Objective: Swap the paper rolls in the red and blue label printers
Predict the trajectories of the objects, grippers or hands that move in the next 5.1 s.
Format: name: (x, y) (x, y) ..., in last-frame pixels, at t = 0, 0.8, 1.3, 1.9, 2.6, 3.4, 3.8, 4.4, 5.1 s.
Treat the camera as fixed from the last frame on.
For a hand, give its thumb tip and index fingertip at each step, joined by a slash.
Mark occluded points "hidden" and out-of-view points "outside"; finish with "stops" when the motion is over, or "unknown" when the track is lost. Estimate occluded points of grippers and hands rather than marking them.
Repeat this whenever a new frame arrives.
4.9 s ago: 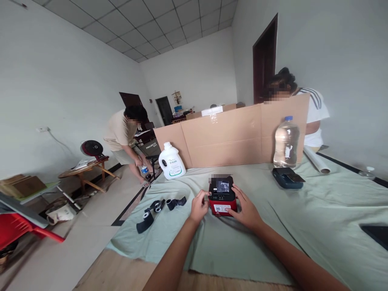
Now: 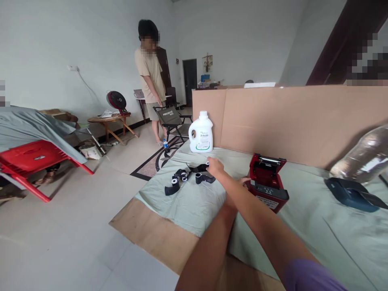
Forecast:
red and black label printer: (267, 188) (267, 189) (276, 185) (277, 193) (277, 192) (272, 193) (275, 192) stops
black paper roll with white core: (200, 177) (202, 173) (235, 172) (263, 183) (263, 183) hidden hidden hidden hidden
right hand: (208, 167)/(207, 162) (199, 172)/(199, 169) (243, 166)/(239, 168) (267, 178)/(266, 177) (269, 177)/(265, 179) (283, 184)/(280, 175) stops

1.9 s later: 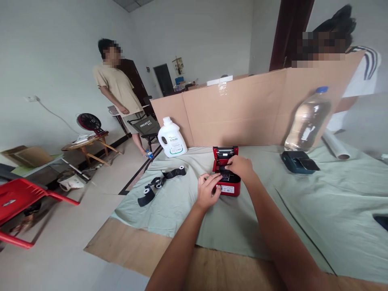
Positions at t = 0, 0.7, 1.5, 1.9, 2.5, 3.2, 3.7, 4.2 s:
left hand: (218, 186)/(221, 176) (220, 186)/(224, 176) (219, 186)/(224, 178) (215, 181)/(219, 172) (211, 177)/(217, 171) (211, 178)/(217, 172) (212, 168)/(214, 162) (216, 166)/(221, 161)
right hand: (226, 166)/(227, 166) (228, 165)/(227, 167) (239, 169)/(238, 161) stops

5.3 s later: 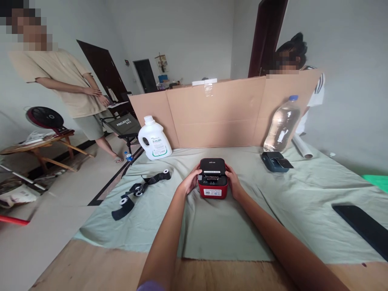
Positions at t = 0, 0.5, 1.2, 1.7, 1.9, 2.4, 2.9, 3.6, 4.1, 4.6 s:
red and black label printer: (213, 179) (213, 179) (213, 179) (213, 180) (213, 180) (213, 180) (213, 180) (214, 176) (159, 160) (160, 163)
black paper roll with long tail: (166, 175) (166, 175) (166, 175) (166, 175) (166, 175) (166, 174) (163, 182) (162, 196) stops
left hand: (203, 171)/(205, 161) (203, 174)/(205, 162) (202, 174)/(204, 162) (203, 174)/(204, 163) (196, 167)/(196, 162) (166, 178)/(167, 170) (166, 186)/(164, 180) (202, 181)/(205, 176) (149, 163)/(149, 164) unknown
right hand: (225, 171)/(223, 163) (224, 173)/(222, 163) (224, 173)/(221, 164) (225, 173)/(223, 164) (226, 172)/(222, 164) (226, 171)/(223, 165) (226, 171)/(223, 164) (217, 192)/(220, 171) unknown

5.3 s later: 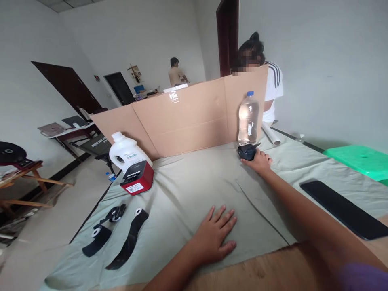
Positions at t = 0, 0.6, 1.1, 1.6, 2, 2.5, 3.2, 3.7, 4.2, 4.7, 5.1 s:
dark blue label printer: (247, 152) (213, 184) (213, 194) (213, 195) (213, 194) (214, 195) (214, 194) (214, 194) stops
left hand: (237, 245)/(239, 217) outside (214, 212)/(217, 211) (206, 192)/(204, 189) (205, 192)/(203, 187) (204, 191)/(203, 192) (206, 189)/(204, 192) (203, 192)/(206, 188) (202, 198)/(205, 192) (200, 195)/(204, 187) (199, 184)/(201, 173)
right hand: (243, 159)/(257, 151) (208, 193)/(221, 178) (212, 207)/(220, 182) (212, 211)/(218, 183) (212, 210)/(219, 182) (212, 210)/(219, 182) (213, 209)/(220, 183) (213, 206)/(220, 182) (212, 207)/(219, 182) (208, 206)/(219, 182) (208, 206)/(218, 182)

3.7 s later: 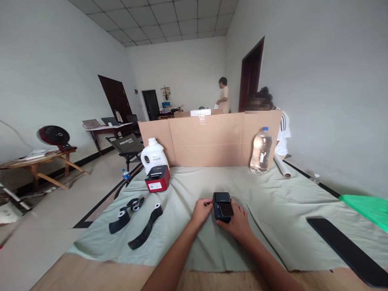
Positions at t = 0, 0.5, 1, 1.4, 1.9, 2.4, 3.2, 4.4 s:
black paper roll with short tail: hidden hidden hidden (222, 200) (223, 197) (223, 196) (168, 196) (168, 224)
left hand: (213, 203)/(215, 200) (211, 209)/(214, 205) (210, 205)/(214, 200) (211, 195)/(213, 187) (218, 194)/(220, 194) (220, 202)/(222, 197) (173, 200)/(170, 196) (156, 207)/(156, 198)

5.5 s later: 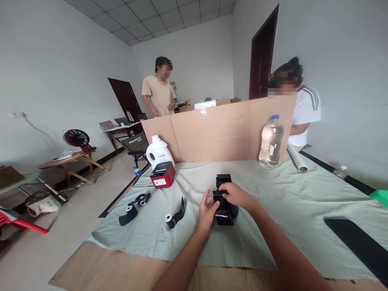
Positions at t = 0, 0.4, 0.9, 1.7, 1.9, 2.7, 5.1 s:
red and black label printer: (162, 175) (162, 175) (162, 175) (162, 175) (162, 175) (162, 175) (217, 199)
dark blue label printer: (226, 205) (226, 205) (226, 204) (224, 203) (224, 204) (257, 176) (266, 177)
left hand: (219, 202)/(210, 190) (228, 209)/(222, 200) (228, 209)/(223, 202) (225, 212)/(219, 201) (216, 211)/(213, 197) (252, 187)/(251, 171) (206, 200)/(205, 194)
right hand: (225, 194)/(218, 193) (231, 190)/(225, 187) (228, 187)/(230, 179) (226, 196)/(225, 189) (226, 197)/(227, 188) (262, 164)/(255, 169) (218, 211)/(227, 188)

